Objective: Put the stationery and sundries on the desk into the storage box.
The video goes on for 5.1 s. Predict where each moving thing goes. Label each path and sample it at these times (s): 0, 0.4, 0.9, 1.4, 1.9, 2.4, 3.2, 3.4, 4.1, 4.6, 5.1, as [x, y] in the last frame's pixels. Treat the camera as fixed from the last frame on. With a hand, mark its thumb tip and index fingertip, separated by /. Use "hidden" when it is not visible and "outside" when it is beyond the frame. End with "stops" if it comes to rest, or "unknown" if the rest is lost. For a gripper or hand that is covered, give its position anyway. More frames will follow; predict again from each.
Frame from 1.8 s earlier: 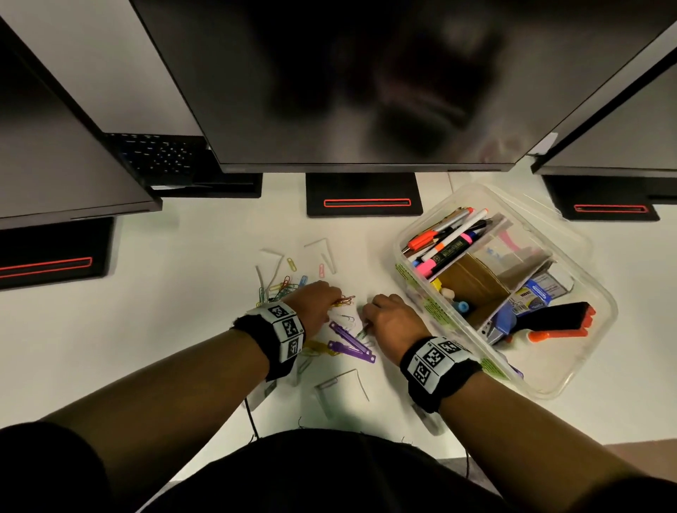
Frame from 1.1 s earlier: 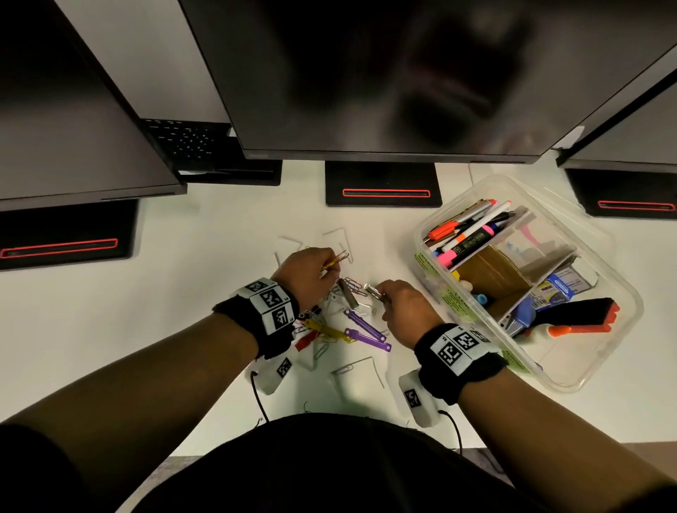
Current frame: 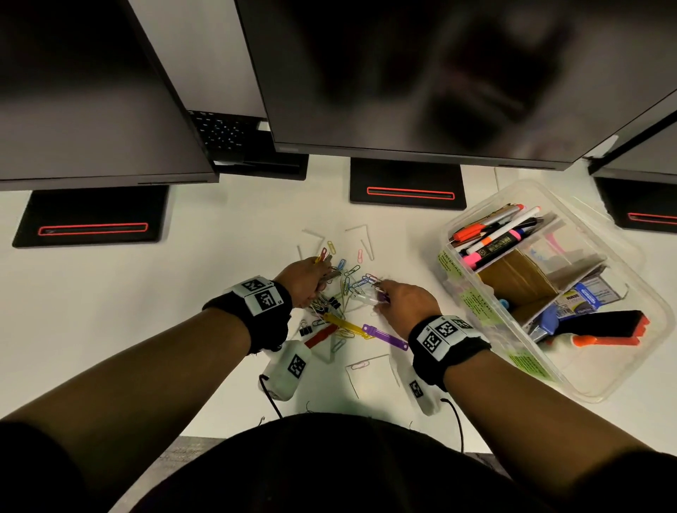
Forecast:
purple paper fastener: [385, 337] [385, 337] [385, 337] [378, 322] [389, 288] [400, 255] [423, 253] [523, 229] [636, 240] [592, 233] hidden
bunch of yellow and metal fasteners: [320, 260] [319, 269] [324, 285] [327, 281] [358, 281] [342, 282] [361, 250] [422, 226] [566, 238] [553, 231] hidden
left hand: [330, 259]/[329, 275] [327, 279]/[335, 281] [319, 306]/[344, 288] [335, 307]/[349, 288] [350, 301]/[358, 279] [347, 297]/[340, 283] [351, 265]/[345, 260] [415, 234]/[405, 238] [548, 244]/[535, 241] [548, 243]/[544, 232] [525, 234]/[536, 233]
right hand: [376, 302]/[378, 288] [397, 302]/[400, 314] [413, 306]/[407, 310] [380, 320]/[379, 311] [374, 349]/[376, 341] [406, 270]/[408, 260] [423, 263]/[414, 272] [506, 242]/[499, 257] [631, 257]/[656, 272] [594, 251]/[594, 258] [567, 231]/[581, 241]

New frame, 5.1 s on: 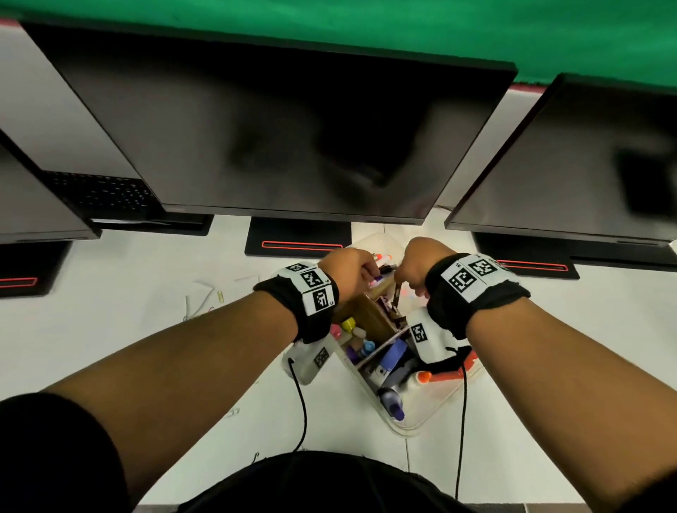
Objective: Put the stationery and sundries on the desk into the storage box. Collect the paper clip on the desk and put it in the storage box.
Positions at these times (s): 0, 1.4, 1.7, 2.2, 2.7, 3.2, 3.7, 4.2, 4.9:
red paper fastener: [181, 378] [181, 378] [181, 378] [181, 378] [183, 380] [220, 301] [253, 272] [238, 285] [275, 310]
bunch of white plastic strips: hidden [231, 285] [231, 285] [231, 285] [231, 285] [231, 285] [250, 286] [235, 296] [265, 318]
left hand: [364, 278]/[378, 277] [176, 366]/[162, 358] [166, 376]/[166, 364] [161, 351]/[168, 352] [158, 377]/[180, 376] [147, 373]/[157, 381] [132, 337]/[160, 340] [172, 394]/[172, 379] [157, 314]/[165, 315]
right hand: [399, 275]/[408, 283] [229, 344]/[228, 348] [253, 325]/[250, 308] [227, 327]/[222, 329] [208, 376]/[207, 369] [240, 315]/[241, 313] [269, 279]/[281, 281] [252, 294]/[263, 296] [283, 318]/[280, 326]

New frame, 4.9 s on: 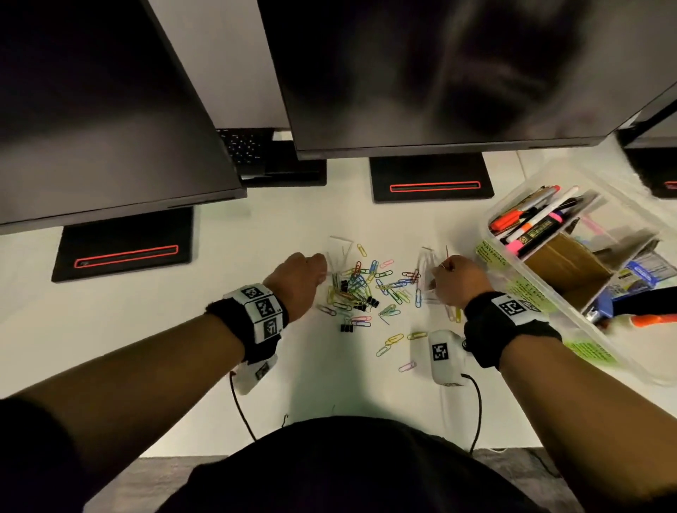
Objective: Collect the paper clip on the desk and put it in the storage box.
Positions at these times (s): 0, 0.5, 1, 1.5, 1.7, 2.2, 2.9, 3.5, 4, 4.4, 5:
red paper fastener: [449, 260] [421, 284] hidden hidden hidden [519, 229] hidden hidden hidden hidden hidden
bunch of white plastic strips: [336, 254] [350, 242] [323, 253] [312, 240] [329, 228] [451, 189] [622, 186] [636, 204] [620, 227] hidden hidden
bunch of white plastic strips: [428, 270] [417, 296] [387, 315] [352, 326] [378, 311] [486, 248] [636, 231] [642, 241] [621, 244] hidden hidden
left hand: [315, 274]/[319, 275] [346, 258]/[336, 243] [317, 258]/[310, 258] [307, 251]/[301, 253] [322, 240]/[321, 246] [441, 204]/[439, 216] [619, 191]/[598, 194] [626, 212]/[610, 213] [622, 235]/[616, 215] [550, 211]/[569, 205] [345, 291]/[345, 261]
right hand: [439, 269]/[437, 277] [423, 291]/[413, 290] [393, 313]/[381, 292] [377, 327]/[350, 306] [394, 311]/[378, 294] [503, 235]/[486, 243] [629, 230]/[636, 242] [633, 236]/[633, 239] [621, 247]/[611, 235] [611, 216]/[605, 211] [423, 332]/[432, 279]

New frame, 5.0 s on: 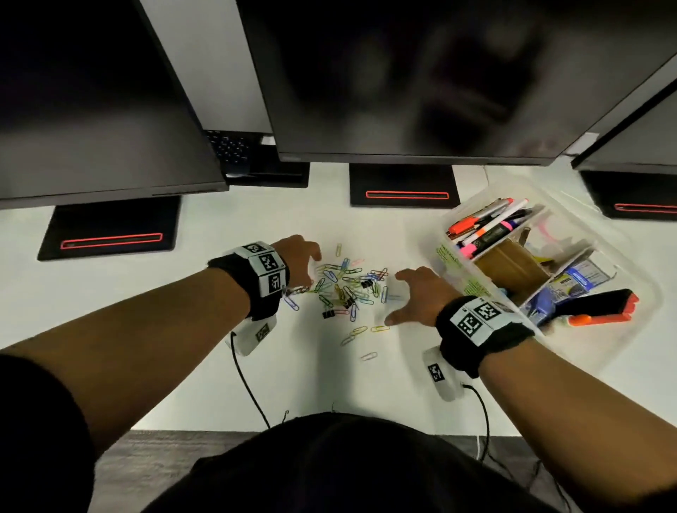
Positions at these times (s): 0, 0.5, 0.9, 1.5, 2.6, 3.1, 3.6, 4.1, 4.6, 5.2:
bunch of colored paper clips: [347, 289] [347, 289] [352, 285] [352, 310] [370, 292] [453, 228] [527, 247] hidden hidden hidden
bunch of paper clips and binder clips: hidden hidden hidden hidden [360, 315] [360, 315] [360, 315] [360, 315] [360, 315] [357, 298]
left hand: [315, 282]/[318, 256] [309, 319]/[305, 271] [338, 288]/[340, 259] [343, 299]/[348, 280] [356, 291]/[357, 284] [463, 225]/[459, 217] [548, 231]/[553, 216] [430, 221]/[438, 221] [328, 331]/[322, 278] [352, 310]/[348, 277]
right hand: [383, 323]/[397, 276] [362, 346]/[394, 278] [350, 302]/[371, 264] [351, 327]/[358, 279] [385, 296]/[381, 289] [475, 245]/[467, 240] [553, 248]/[564, 241] [497, 221]/[492, 219] [375, 352]/[389, 288] [354, 315]/[367, 276]

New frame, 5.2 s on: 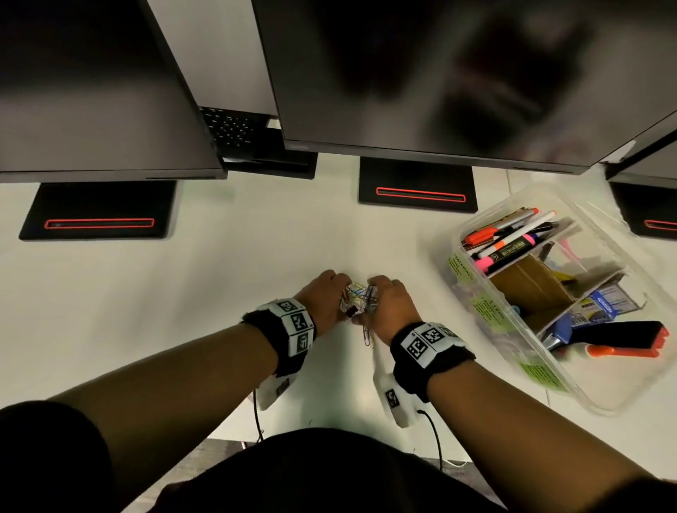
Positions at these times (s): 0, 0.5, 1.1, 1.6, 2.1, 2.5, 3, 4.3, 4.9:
bunch of paper clips and binder clips: [358, 299] [358, 300] [356, 302] [357, 296] [413, 242] [562, 238] [549, 275] stops
pink paper clip: hidden hidden hidden hidden [375, 299] hidden hidden [340, 301] hidden
left hand: [351, 317]/[349, 280] [346, 323]/[347, 278] [357, 308]/[352, 291] [357, 297]/[354, 291] [417, 249]/[416, 236] [565, 249]/[572, 235] [529, 230]/[542, 234] [335, 295]/[335, 296] [519, 238]/[536, 241]
right hand: [353, 323]/[370, 281] [359, 326]/[371, 277] [360, 307]/[360, 295] [362, 298]/[363, 296] [427, 250]/[419, 242] [582, 250]/[574, 239] [569, 249]/[558, 244] [366, 307]/[362, 305] [602, 263]/[592, 265]

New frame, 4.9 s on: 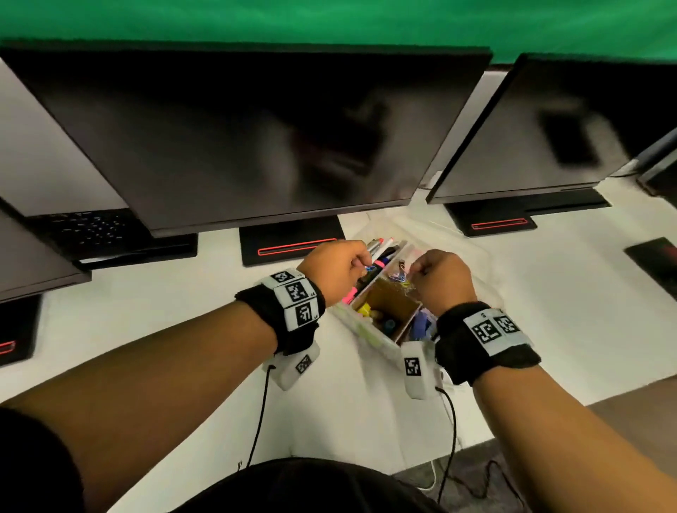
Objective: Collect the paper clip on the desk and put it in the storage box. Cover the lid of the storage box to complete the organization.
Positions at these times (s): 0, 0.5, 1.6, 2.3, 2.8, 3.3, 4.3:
clear plastic storage box: [394, 301] [394, 301] [315, 300] [311, 301] [315, 309] stops
clear lid with pink handle: hidden [450, 251] [445, 263] [447, 230] [318, 263] [319, 289] [310, 296]
left hand: [356, 268]/[369, 267] [363, 250]/[377, 243] [224, 315]/[228, 289] [264, 288]/[248, 239] [256, 252]/[261, 247] [250, 271]/[234, 272] [224, 284]/[209, 280]
right hand: [419, 270]/[410, 274] [457, 255]/[453, 253] [414, 303]/[420, 280] [500, 203]/[484, 187] [368, 193]/[355, 165] [376, 272]/[399, 265] [385, 277]/[392, 271]

